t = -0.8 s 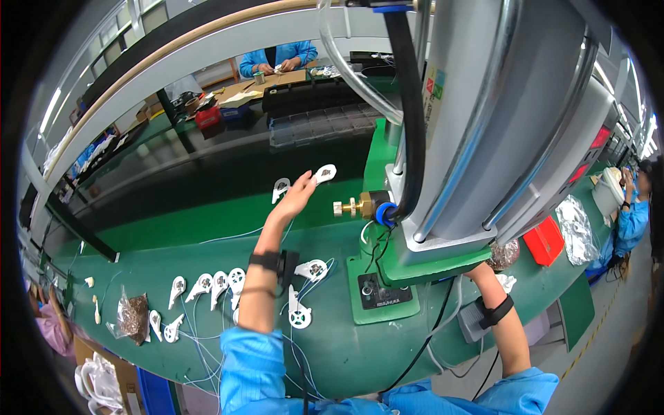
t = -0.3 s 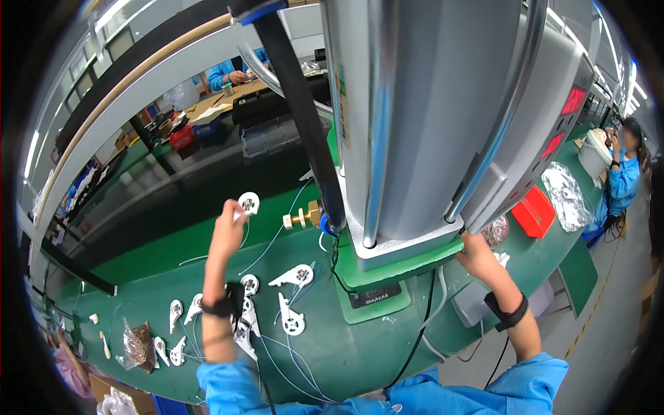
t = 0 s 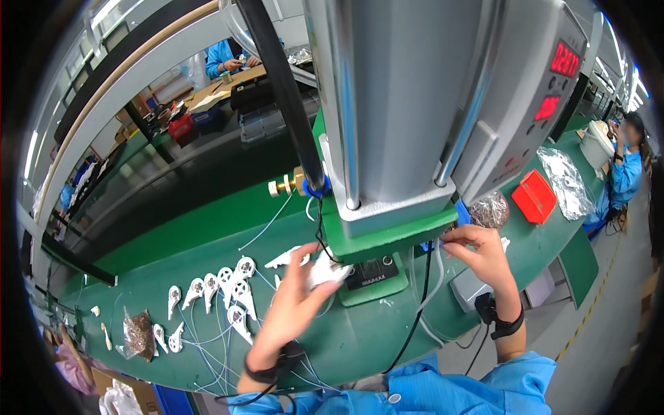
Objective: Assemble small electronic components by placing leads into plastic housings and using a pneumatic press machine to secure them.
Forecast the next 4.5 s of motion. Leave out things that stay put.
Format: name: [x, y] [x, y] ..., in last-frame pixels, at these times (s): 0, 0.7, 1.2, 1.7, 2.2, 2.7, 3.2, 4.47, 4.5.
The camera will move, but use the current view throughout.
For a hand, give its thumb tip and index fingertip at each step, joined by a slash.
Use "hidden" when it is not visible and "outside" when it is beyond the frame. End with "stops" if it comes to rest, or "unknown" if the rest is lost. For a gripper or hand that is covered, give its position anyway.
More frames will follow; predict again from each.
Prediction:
white plastic housing with lead: [328, 271] [370, 270] [368, 273] [370, 267] [357, 263] [371, 263] [269, 156] hidden hidden
white plastic housing with lead: [286, 258] [286, 258] [286, 258] [286, 258] [286, 258] [286, 258] [286, 258] [367, 259] [367, 260]
left hand: [335, 283]/[315, 248] [377, 271]/[364, 256] [379, 273]/[356, 248] [369, 271]/[358, 258] [349, 273]/[341, 252] [336, 248]/[347, 243] [278, 222]/[276, 201] [378, 267]/[361, 248] [381, 265]/[362, 249]
right hand: [450, 248]/[445, 240] [394, 246]/[391, 236] [381, 253]/[376, 246] [473, 263]/[478, 244] [457, 254]/[457, 235] [430, 224]/[430, 216] [450, 237]/[452, 231] [396, 244]/[389, 231] [386, 245]/[380, 231]

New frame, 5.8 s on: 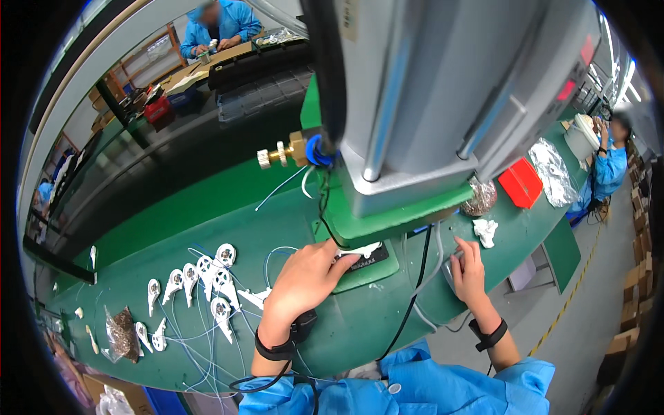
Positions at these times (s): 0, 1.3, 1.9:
white plastic housing with lead: [361, 250] [244, 147] [241, 156]
white plastic housing with lead: [255, 298] [255, 298] [304, 255]
left hand: [354, 256]/[341, 251] [241, 188]/[242, 167] [319, 254]/[304, 235]
right hand: [454, 260]/[457, 242] [460, 234]/[459, 227] [451, 236]/[446, 228]

